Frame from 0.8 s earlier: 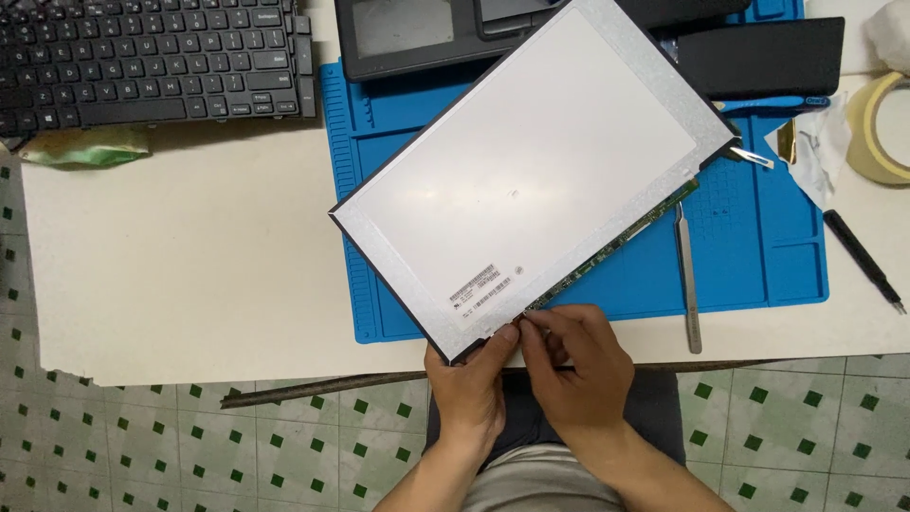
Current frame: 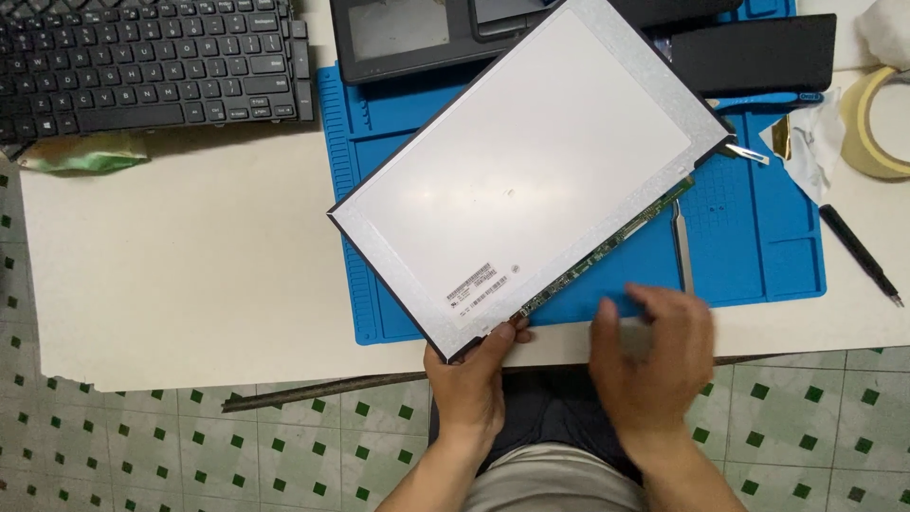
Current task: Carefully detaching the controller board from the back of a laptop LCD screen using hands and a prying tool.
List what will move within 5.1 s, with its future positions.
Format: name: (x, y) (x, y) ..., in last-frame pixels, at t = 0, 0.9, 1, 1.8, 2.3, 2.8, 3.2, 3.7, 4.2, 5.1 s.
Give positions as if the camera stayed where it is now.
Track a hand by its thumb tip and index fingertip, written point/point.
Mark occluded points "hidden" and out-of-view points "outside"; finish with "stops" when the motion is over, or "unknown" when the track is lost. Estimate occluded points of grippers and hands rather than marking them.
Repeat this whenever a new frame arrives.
long green controller board: (607, 246) (603, 249) (603, 249) (604, 248) (603, 248) (605, 249) (606, 253) (603, 250) (601, 270) (597, 265)
metal tweezers: (684, 270) (578, 381) (568, 395) (554, 402) (554, 405) (557, 406) (560, 403) stops
right hand: (607, 299)/(630, 289) (574, 370)/(574, 331) (559, 372)/(539, 371) (542, 366)/(518, 352) (542, 362)/(516, 354) (539, 357)/(517, 362) (538, 355)/(520, 367) stops

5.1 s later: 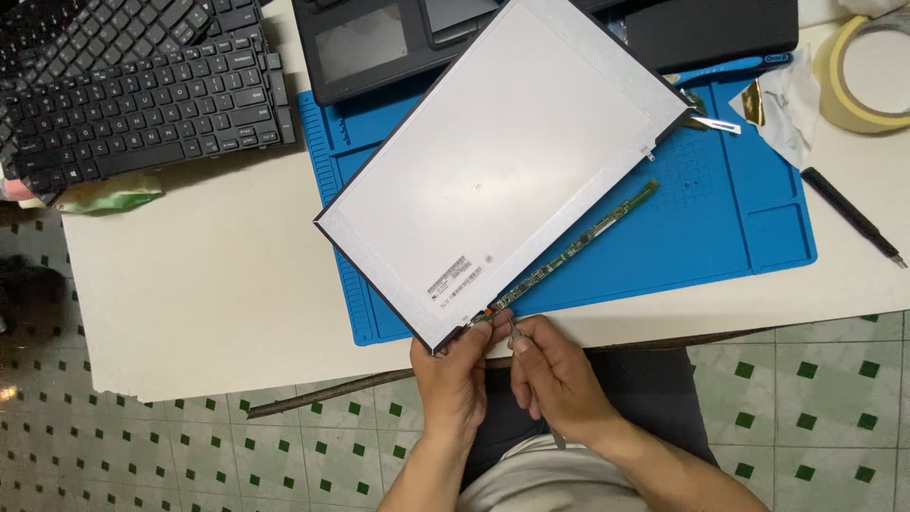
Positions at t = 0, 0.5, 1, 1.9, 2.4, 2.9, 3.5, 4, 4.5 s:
long green controller board: (572, 250) (569, 234) (568, 235) (566, 236) (566, 236) (564, 237) (565, 237) (569, 236) (577, 225)
metal tweezers: (536, 381) (524, 371) (535, 385) (529, 361) (530, 361) (559, 350) (559, 322) (556, 314) (553, 306)
left hand: (486, 322)/(471, 296) (490, 320)/(474, 290) (490, 319)/(477, 293) (489, 319)/(477, 292) (492, 318)/(485, 302) (491, 318)/(476, 292) (490, 322)/(475, 287) (436, 351)/(423, 341) (490, 298)/(484, 306)
right hand: (517, 341)/(506, 360) (510, 346)/(497, 359) (520, 342)/(510, 361) (514, 339)/(502, 351) (514, 339)/(506, 357) (543, 337)/(542, 316) (519, 281)/(544, 304) (522, 281)/(537, 306) (516, 282)/(529, 307)

